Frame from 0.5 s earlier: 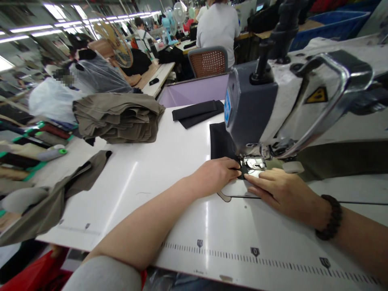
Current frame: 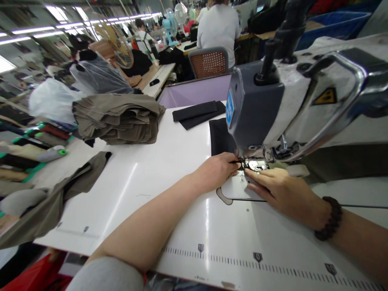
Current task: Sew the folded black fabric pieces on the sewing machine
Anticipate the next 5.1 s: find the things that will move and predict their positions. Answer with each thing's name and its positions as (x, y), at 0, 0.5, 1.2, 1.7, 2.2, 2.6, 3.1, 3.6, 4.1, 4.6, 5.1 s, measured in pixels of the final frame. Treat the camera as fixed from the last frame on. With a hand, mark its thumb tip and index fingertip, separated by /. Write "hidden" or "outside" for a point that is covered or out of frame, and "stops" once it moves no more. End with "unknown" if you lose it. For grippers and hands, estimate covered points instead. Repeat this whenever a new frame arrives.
folded black fabric piece: (223, 143) (222, 140) (209, 181) (211, 175) (210, 163) (207, 156) (206, 156) (196, 126) stops
black and olive fabric piece: hidden hidden hidden hidden hidden hidden hidden hidden (344, 160) (339, 161) (322, 160)
left hand: (239, 172)/(240, 168) (238, 168)/(238, 167) (245, 205)/(240, 205) (240, 193)/(239, 193) (239, 179)/(240, 177) (238, 168)/(239, 166) (236, 172)/(237, 168) (225, 168)/(228, 164) (232, 223)/(245, 215) (229, 219)/(244, 214) (230, 219)/(243, 213)
right hand: (250, 184)/(245, 173) (251, 184)/(245, 173) (258, 209)/(252, 204) (256, 199)/(252, 193) (253, 186)/(249, 178) (252, 185)/(248, 177) (254, 187)/(247, 176) (280, 187)/(270, 182) (325, 177)/(325, 174) (360, 154)/(350, 162) (362, 146)/(354, 158)

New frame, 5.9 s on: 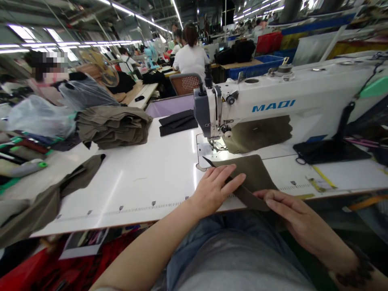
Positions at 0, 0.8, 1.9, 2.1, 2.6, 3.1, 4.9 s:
black and olive fabric piece: (246, 179) (212, 181) (207, 172) (205, 172) (205, 172) (204, 172) (208, 176)
left hand: (230, 185)/(245, 176) (183, 196)/(189, 196) (181, 178)/(185, 172) (181, 177)/(184, 172) (181, 177)/(184, 173) (181, 176)/(184, 173) (181, 181)/(185, 175)
right hand: (266, 199)/(256, 198) (249, 214)/(234, 199) (231, 172)/(227, 171) (230, 171)/(227, 169) (230, 170)/(227, 169) (230, 168)/(227, 167) (229, 172)/(231, 168)

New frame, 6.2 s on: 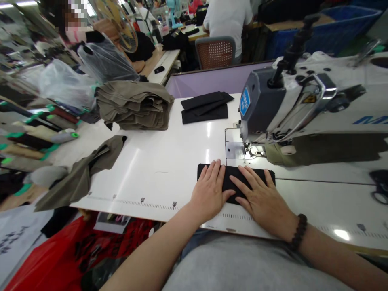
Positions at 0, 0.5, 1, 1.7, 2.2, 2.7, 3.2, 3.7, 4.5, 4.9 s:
black and olive fabric piece: (235, 184) (235, 183) (234, 151) (234, 147) (233, 145) (234, 144) (232, 142) (231, 135) (229, 129) (218, 162)
left hand: (235, 191)/(225, 167) (224, 194)/(228, 182) (240, 160)/(239, 152) (245, 161)/(242, 149) (245, 158)/(242, 148) (244, 158)/(241, 149) (245, 166)/(244, 164) (244, 157)/(243, 157) (243, 151)/(242, 152) (250, 183)/(244, 176)
right hand: (237, 195)/(231, 178) (238, 194)/(234, 174) (252, 174)/(247, 168) (255, 168)/(249, 162) (255, 166)/(249, 159) (255, 165)/(249, 158) (254, 170)/(250, 167) (253, 164)/(248, 158) (253, 164)/(249, 158) (257, 171)/(251, 170)

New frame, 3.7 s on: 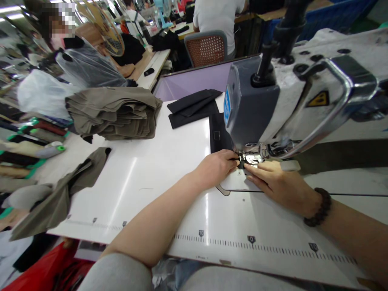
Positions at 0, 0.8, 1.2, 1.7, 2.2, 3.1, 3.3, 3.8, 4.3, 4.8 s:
black and olive fabric piece: (222, 141) (220, 135) (209, 176) (209, 174) (208, 162) (205, 149) (202, 145) (222, 184) (224, 158) (223, 156)
left hand: (239, 168)/(238, 167) (238, 160)/(237, 160) (247, 201)/(240, 192) (240, 194)/(242, 187) (235, 178)/(239, 171) (232, 163)/(236, 160) (206, 151)/(215, 143) (208, 179)/(211, 163) (238, 180)/(236, 164) (242, 181)/(241, 166)
right hand: (250, 176)/(244, 168) (250, 176)/(245, 168) (255, 187)/(248, 183) (253, 197)/(249, 192) (249, 182)/(243, 173) (248, 180)/(243, 169) (248, 179)/(244, 170) (253, 186)/(246, 180) (251, 187)/(244, 179) (251, 188)/(246, 181)

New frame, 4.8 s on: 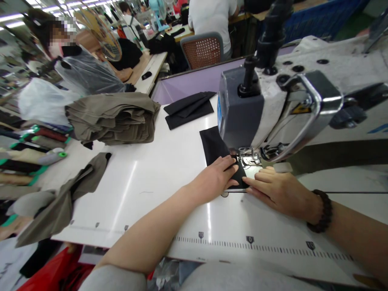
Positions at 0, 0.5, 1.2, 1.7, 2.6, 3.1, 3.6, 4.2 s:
black and olive fabric piece: (221, 158) (222, 154) (222, 152) (222, 152) (217, 138) (208, 177) (207, 176) (206, 159)
left hand: (239, 182)/(239, 167) (238, 179)/(238, 164) (236, 175)/(237, 164) (237, 179)/(237, 174) (234, 162)/(236, 161) (242, 197)/(233, 179) (238, 194)/(238, 187) (234, 172)/(237, 169)
right hand: (248, 189)/(244, 182) (248, 187)/(243, 179) (247, 185)/(242, 177) (248, 188)/(243, 181) (245, 179)/(241, 170) (249, 189)/(243, 181) (249, 200)/(245, 194) (246, 183)/(243, 174)

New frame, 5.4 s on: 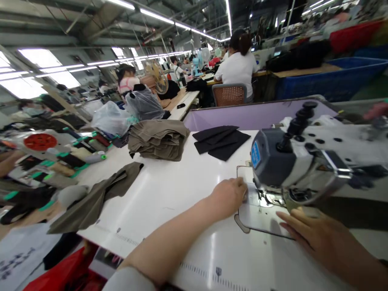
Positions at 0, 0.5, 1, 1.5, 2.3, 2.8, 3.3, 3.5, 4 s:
black and olive fabric piece: hidden (375, 211) (370, 213) outside (260, 242) stops
left hand: (244, 195)/(244, 190) (254, 267)/(267, 261) (244, 255)/(258, 253) outside (218, 233)/(220, 228) (223, 236)/(226, 228) (224, 234)/(227, 226) (223, 233)/(225, 224) (224, 230)/(226, 224)
right hand: (288, 224)/(279, 215) (338, 229)/(328, 220) (372, 215)/(365, 220) outside (306, 263)/(310, 239) (306, 268)/(299, 258) stops

